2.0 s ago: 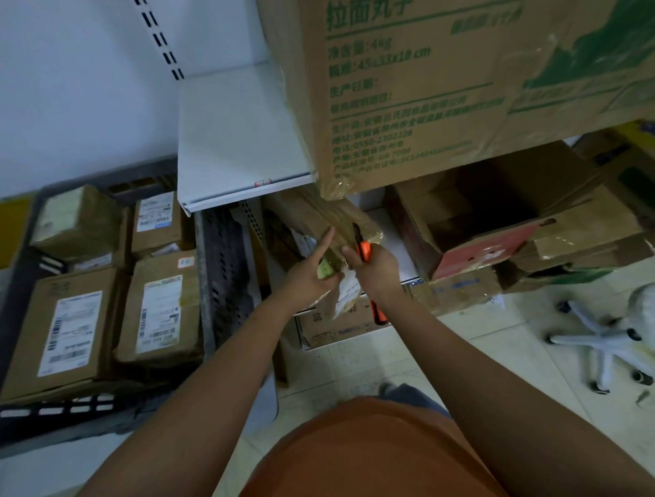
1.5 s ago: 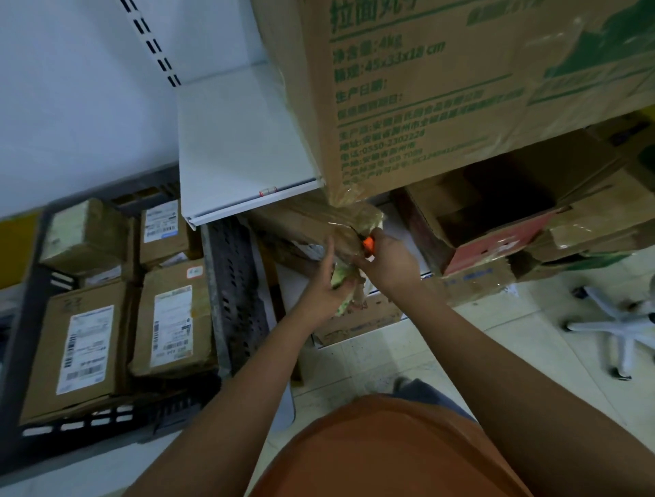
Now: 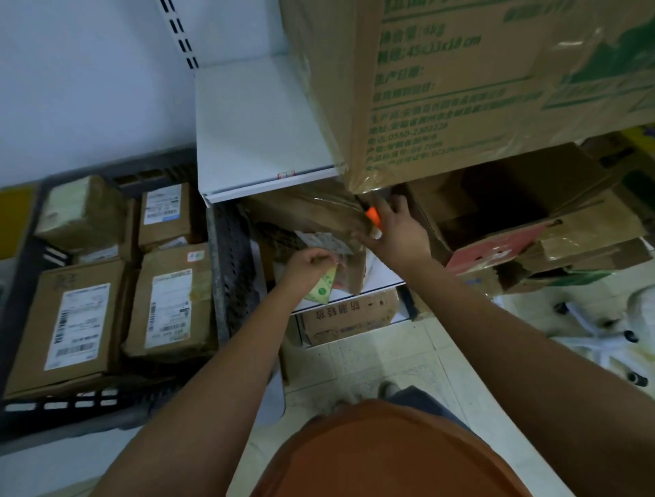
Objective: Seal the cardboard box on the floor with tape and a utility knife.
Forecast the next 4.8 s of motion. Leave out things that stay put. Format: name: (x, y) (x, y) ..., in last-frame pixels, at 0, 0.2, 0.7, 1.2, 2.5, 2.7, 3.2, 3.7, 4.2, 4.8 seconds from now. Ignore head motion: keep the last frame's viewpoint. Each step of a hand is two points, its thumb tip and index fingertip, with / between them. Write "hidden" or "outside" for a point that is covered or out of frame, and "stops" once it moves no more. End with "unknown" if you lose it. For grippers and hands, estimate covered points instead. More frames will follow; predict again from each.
orange and black utility knife: (376, 218) (366, 212) (414, 307) (383, 313) outside (654, 202) (653, 227) (609, 259) (591, 222) (524, 235)
roll of clear tape with green print: (321, 284) (311, 301) (286, 346) (311, 360) (617, 215) (622, 219) (553, 316) (537, 377) (482, 336) (500, 299)
brown heater box with white shipping label: (310, 227) (306, 227) (327, 269) (328, 266) (348, 244) stops
cardboard box with red sides: (496, 210) (496, 210) (496, 210) (496, 210) (496, 210) (496, 210) (500, 226) (485, 271) (482, 276) (466, 276)
left hand: (335, 263)/(338, 264) (324, 277)/(326, 278) (292, 317)/(296, 316) (314, 330)/(316, 332) (625, 197)/(631, 200) (625, 200)/(630, 203) (532, 276)/(533, 287) (522, 350)/(522, 345) (492, 311)/(476, 317) (488, 279)/(481, 280)
right hand: (354, 233)/(372, 202) (344, 246)/(360, 187) (380, 281)/(390, 294) (374, 293)/(370, 297) outside (636, 172)/(629, 182) (634, 241)/(644, 239) (596, 272)/(599, 246) (595, 233)/(587, 219) (526, 249)/(511, 239)

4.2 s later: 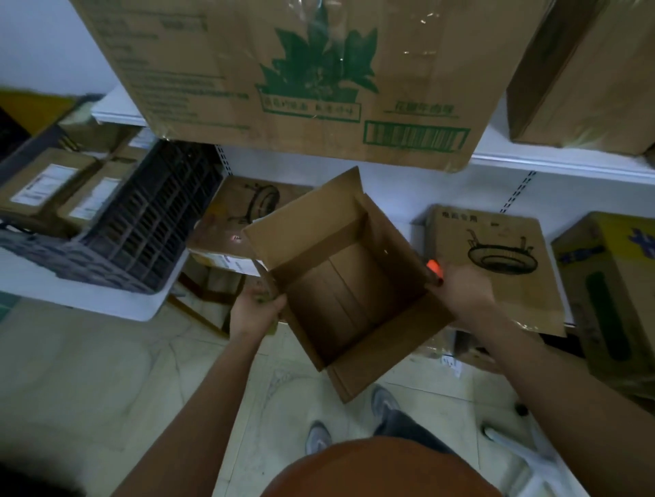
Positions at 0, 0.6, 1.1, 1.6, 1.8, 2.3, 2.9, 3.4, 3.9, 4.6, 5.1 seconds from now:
orange and black utility knife: (437, 271) (402, 269) (390, 257) (383, 292) (376, 291) (407, 261) (432, 242) (402, 273) (400, 259) (412, 257) (382, 278)
roll of clear tape with green print: (265, 307) (320, 299) (213, 226) (235, 238) (254, 280) (267, 294) (315, 309) (315, 302) (286, 294) (308, 295) (327, 294)
cardboard box with red sides: (346, 287) (351, 289) (342, 285) (348, 277) (356, 281) (350, 282) (359, 287) (353, 292) (354, 277) (371, 272) (372, 288)
left hand: (287, 295)/(271, 293) (318, 278)/(315, 277) (240, 219)/(230, 208) (266, 234)/(259, 229) (287, 269)/(282, 264) (301, 285)/(292, 274) (341, 306)/(331, 298) (333, 304)/(324, 294) (339, 285)/(307, 274) (345, 290)/(328, 282) (337, 298)/(331, 289)
right hand: (432, 281)/(438, 268) (393, 280)/(391, 269) (386, 272)/(376, 247) (372, 307)/(351, 291) (369, 300)/(353, 291) (401, 267)/(389, 263) (420, 247)/(423, 252) (381, 281)/(365, 247) (383, 265)/(394, 230) (407, 257)/(413, 238) (360, 275)/(368, 253)

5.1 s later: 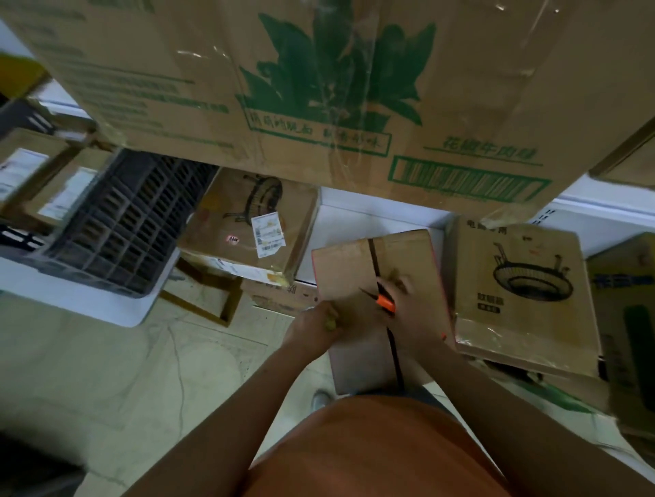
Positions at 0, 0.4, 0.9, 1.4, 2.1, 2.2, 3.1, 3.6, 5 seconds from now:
orange and black utility knife: (394, 309) (391, 303) (410, 303) (399, 306) (409, 290) (405, 294) (387, 313) (377, 300) (419, 356)
roll of clear tape with green print: (329, 322) (335, 309) (360, 291) (347, 299) (382, 256) (376, 263) (354, 295) (351, 290) (389, 356)
cardboard box with red sides: (381, 309) (378, 305) (380, 306) (374, 308) (375, 305) (375, 308) (370, 320) (372, 322) (375, 313)
left hand: (340, 328)/(334, 315) (347, 304)/(346, 293) (359, 266)/(363, 270) (353, 266)/(345, 265) (372, 231)/(373, 235) (372, 235)/(366, 237) (341, 266)/(348, 266) (341, 264)/(345, 262) (354, 256)/(352, 251)
right hand: (369, 305)/(379, 276) (374, 294)/(378, 271) (393, 283)/(392, 292) (381, 285)/(377, 292) (390, 269)/(392, 275) (382, 276)/(387, 291) (359, 292)/(369, 311) (351, 289)/(361, 293) (392, 348)/(397, 367)

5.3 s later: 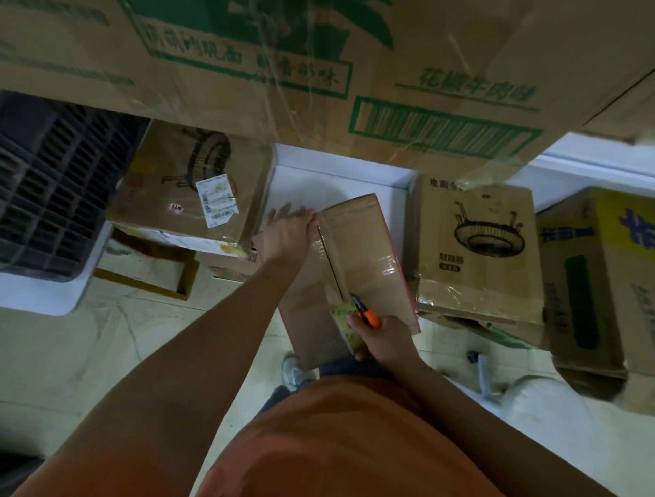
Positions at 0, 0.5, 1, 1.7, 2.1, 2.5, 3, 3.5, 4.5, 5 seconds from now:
orange and black utility knife: (374, 324) (358, 311) (358, 300) (384, 306) (393, 338) (391, 344) (415, 318) (402, 245) (372, 236) (376, 233)
roll of clear tape with green print: (349, 327) (332, 304) (334, 298) (355, 295) (365, 323) (370, 335) (379, 313) (379, 313) (346, 299) (344, 304)
cardboard box with red sides: (336, 279) (326, 260) (321, 256) (331, 236) (333, 235) (335, 234) (341, 230) (345, 225) (350, 208) (350, 213)
left hand: (316, 219)/(309, 209) (319, 215)/(297, 182) (315, 252)/(312, 222) (331, 215)/(322, 186) (329, 217)/(323, 187) (330, 219)/(323, 189) (342, 220)/(324, 183) (370, 244)/(346, 209) (344, 274)/(339, 272) (348, 280)/(341, 272)
right hand: (347, 314)/(356, 336) (328, 290)/(336, 308) (335, 283)/(340, 309) (359, 276)/(365, 301) (370, 306)/(377, 337) (369, 311)/(377, 341) (399, 301)/(398, 306) (385, 243)/(394, 226) (370, 239)/(376, 231) (366, 234)/(377, 231)

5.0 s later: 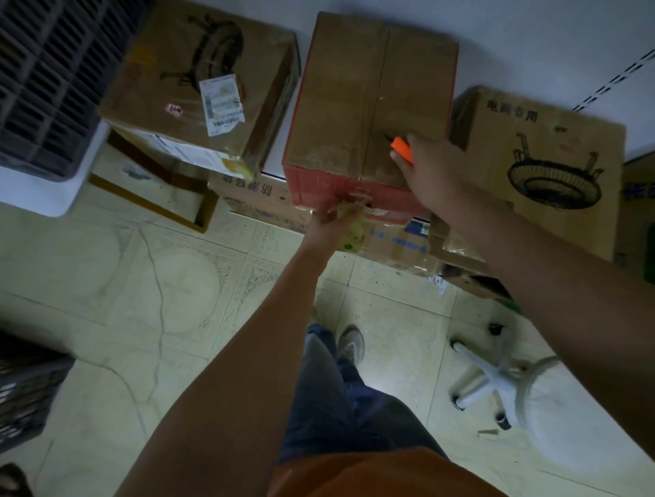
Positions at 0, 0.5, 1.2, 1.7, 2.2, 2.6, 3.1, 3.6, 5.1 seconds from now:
orange and black utility knife: (405, 153) (359, 205) (382, 210) (445, 229) outside outside outside outside (389, 215)
roll of clear tape with green print: (350, 232) (342, 233) (336, 231) (352, 256) outside outside outside outside outside
cardboard box with red sides: (372, 113) (371, 128) (371, 128) (371, 128) (371, 128) (371, 128) (371, 128) (371, 128) (363, 136)
left hand: (362, 210)/(355, 201) (346, 214)/(344, 205) (349, 212)/(348, 208) (355, 221)/(365, 225) outside outside outside outside (306, 186)/(308, 153)
right hand: (392, 150)/(407, 151) (368, 211)/(372, 209) (401, 218)/(399, 224) (417, 222)/(423, 229) outside outside outside outside (378, 212)/(381, 199)

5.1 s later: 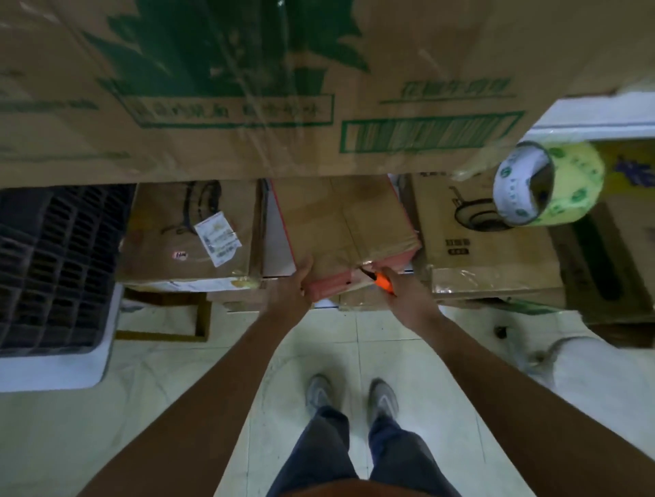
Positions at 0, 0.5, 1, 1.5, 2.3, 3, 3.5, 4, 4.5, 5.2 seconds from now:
orange and black utility knife: (386, 284) (595, 288) outside outside (495, 265) (467, 250) (456, 256) (450, 240) (388, 282) (382, 282)
roll of clear tape with green print: (548, 183) (548, 183) (561, 189) (586, 227) (340, 316) (325, 287) (326, 288) (336, 293) (338, 317) (318, 309)
cardboard box with red sides: (344, 231) (364, 232) (378, 231) (378, 231) (378, 231) (378, 231) (378, 231) (378, 231) (364, 228) (331, 221)
left hand: (314, 283)/(306, 255) (404, 252)/(394, 263) (579, 125)/(537, 146) (626, 161)/(618, 174) (361, 322)/(347, 292) (340, 288)/(317, 286) (346, 290)/(321, 294) (354, 290)/(334, 303) (359, 296)/(341, 311) (325, 308)/(328, 307)
right hand: (378, 285)/(375, 273) (598, 252)/(575, 270) (630, 131)/(620, 100) outside (471, 240)/(472, 253) (449, 232)/(452, 238) (437, 227)/(444, 241) (443, 218)/(441, 238) (377, 269)/(384, 275) (376, 269)/(383, 273)

